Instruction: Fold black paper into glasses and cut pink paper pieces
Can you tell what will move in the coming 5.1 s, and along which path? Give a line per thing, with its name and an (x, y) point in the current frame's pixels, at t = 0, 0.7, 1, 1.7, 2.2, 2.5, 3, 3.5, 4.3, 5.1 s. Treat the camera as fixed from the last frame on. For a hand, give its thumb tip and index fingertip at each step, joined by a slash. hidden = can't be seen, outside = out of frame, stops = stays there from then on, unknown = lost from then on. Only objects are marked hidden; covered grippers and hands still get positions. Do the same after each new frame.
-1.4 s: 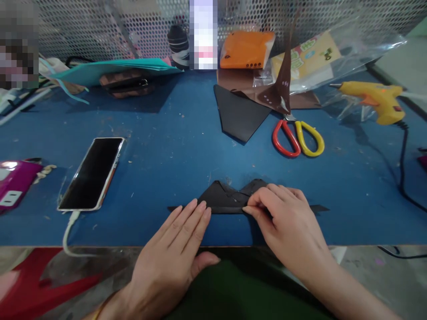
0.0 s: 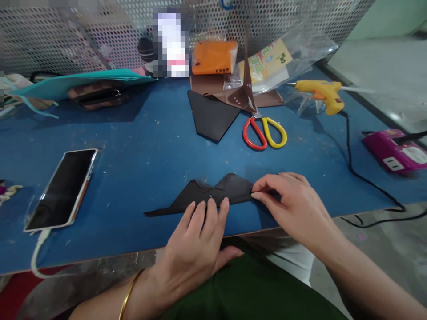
left hand: (242, 247)/(227, 202) (244, 241)/(237, 199) (242, 239)/(238, 199) (241, 232)/(236, 201) (221, 245)/(212, 206) (224, 243)/(216, 205) (218, 238)/(209, 205) (209, 244)/(206, 209) (158, 211)/(160, 220) (163, 210)/(158, 222)
right hand: (256, 191)/(256, 195) (267, 187)/(269, 189) (267, 187)/(269, 186) (242, 231)/(237, 200) (230, 233)/(228, 201) (225, 232)/(222, 201) (222, 234)/(217, 203) (214, 240)/(211, 207) (211, 239)/(210, 208) (211, 238)/(209, 209)

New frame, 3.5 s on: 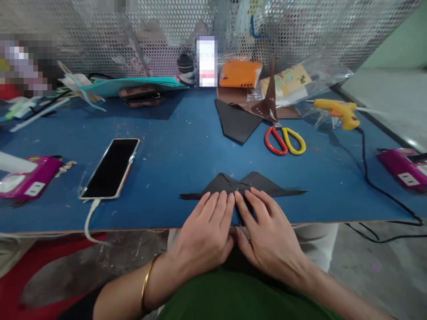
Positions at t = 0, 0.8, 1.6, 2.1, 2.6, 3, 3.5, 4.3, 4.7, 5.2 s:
left hand: (235, 228)/(233, 197) (193, 193)/(194, 201) (195, 193)/(191, 203) (200, 204)/(208, 195) (223, 225)/(211, 198) (231, 228)/(226, 201) (206, 233)/(188, 200) (237, 223)/(232, 196) (242, 228)/(234, 195) (259, 234)/(243, 198)
right hand: (238, 227)/(236, 197) (235, 226)/(236, 197) (235, 224)/(235, 198) (236, 224)/(235, 198) (236, 222)/(237, 199) (236, 224)/(237, 201) (235, 224)/(238, 199) (243, 220)/(236, 198) (268, 217)/(261, 196) (261, 218)/(249, 197)

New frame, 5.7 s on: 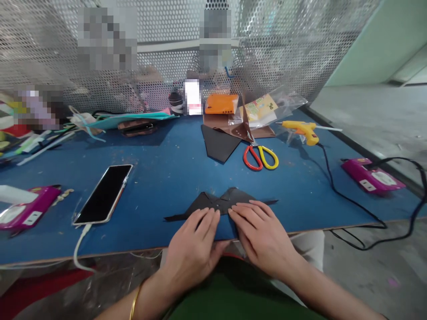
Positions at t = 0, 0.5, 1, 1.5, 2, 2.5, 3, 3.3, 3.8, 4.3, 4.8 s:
right hand: (238, 225)/(227, 213) (228, 209)/(231, 212) (229, 210)/(231, 210) (229, 209)/(232, 209) (228, 206)/(232, 208) (228, 206)/(233, 208) (230, 207)/(234, 209) (229, 206)/(233, 208) (230, 205)/(235, 208) (257, 200)/(262, 204) (241, 217)/(231, 205)

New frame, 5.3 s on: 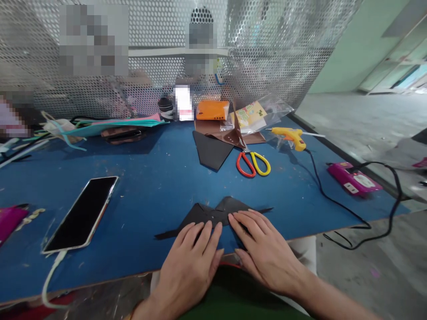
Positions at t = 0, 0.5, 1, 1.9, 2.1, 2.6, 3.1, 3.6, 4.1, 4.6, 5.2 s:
folded brown paper with dots: (235, 136) (234, 135) (219, 129) (209, 160) (214, 166) (213, 167) (212, 167) (208, 172) (210, 165) stops
left hand: (221, 247)/(222, 225) (220, 250)/(222, 225) (197, 152)/(195, 150) (204, 155)/(203, 151) (207, 158)/(207, 153) (213, 162)/(210, 165) (209, 164)/(209, 166) (202, 166)/(205, 164) (204, 165)/(207, 164) (204, 158)/(206, 161) (208, 156)/(206, 161)
right hand: (238, 247)/(228, 220) (235, 142)/(235, 137) (233, 142)/(225, 135) (221, 153)/(219, 133) (220, 160)/(219, 151) (219, 163)/(220, 158) (221, 162)/(219, 157) (218, 165)/(216, 170) (220, 159)/(214, 142) (213, 164)/(210, 153) (217, 159)/(214, 163)

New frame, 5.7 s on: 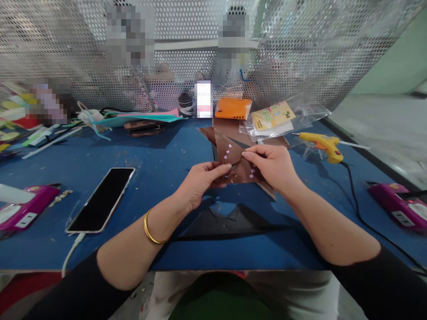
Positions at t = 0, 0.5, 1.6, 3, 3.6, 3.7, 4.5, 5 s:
folded brown paper with dots: (236, 163) (235, 163) (229, 170) stops
left hand: (235, 165)/(232, 168) (232, 181)/(234, 174) (214, 162)/(213, 165) (211, 204)/(211, 185) (212, 196)/(217, 186) (207, 196)/(215, 188) (213, 240)/(215, 243) (211, 235)/(215, 242)
right hand: (243, 153)/(240, 157) (242, 155)/(239, 161) (245, 165)/(243, 168) (254, 191)/(241, 184) (253, 192)/(239, 184) (257, 193)/(244, 182) (250, 239)/(244, 241) (253, 235)/(246, 241)

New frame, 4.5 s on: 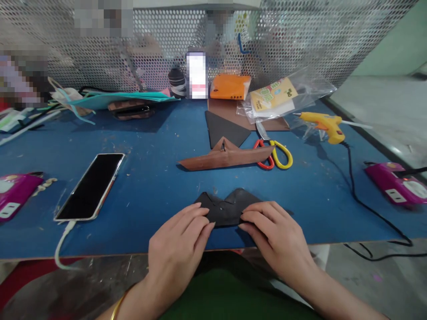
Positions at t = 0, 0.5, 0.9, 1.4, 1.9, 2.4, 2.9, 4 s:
left hand: (209, 223)/(212, 225) (207, 217)/(211, 225) (207, 211)/(210, 218) (214, 224)/(219, 217) (215, 216)/(219, 217) (213, 204)/(208, 213) (201, 203)/(198, 207) (235, 236)/(230, 210)
right hand: (247, 220)/(241, 222) (249, 216)/(243, 222) (247, 210)/(244, 219) (242, 218)/(231, 216) (236, 214)/(230, 217) (236, 203)/(237, 212) (236, 199)/(239, 211) (248, 203)/(251, 213)

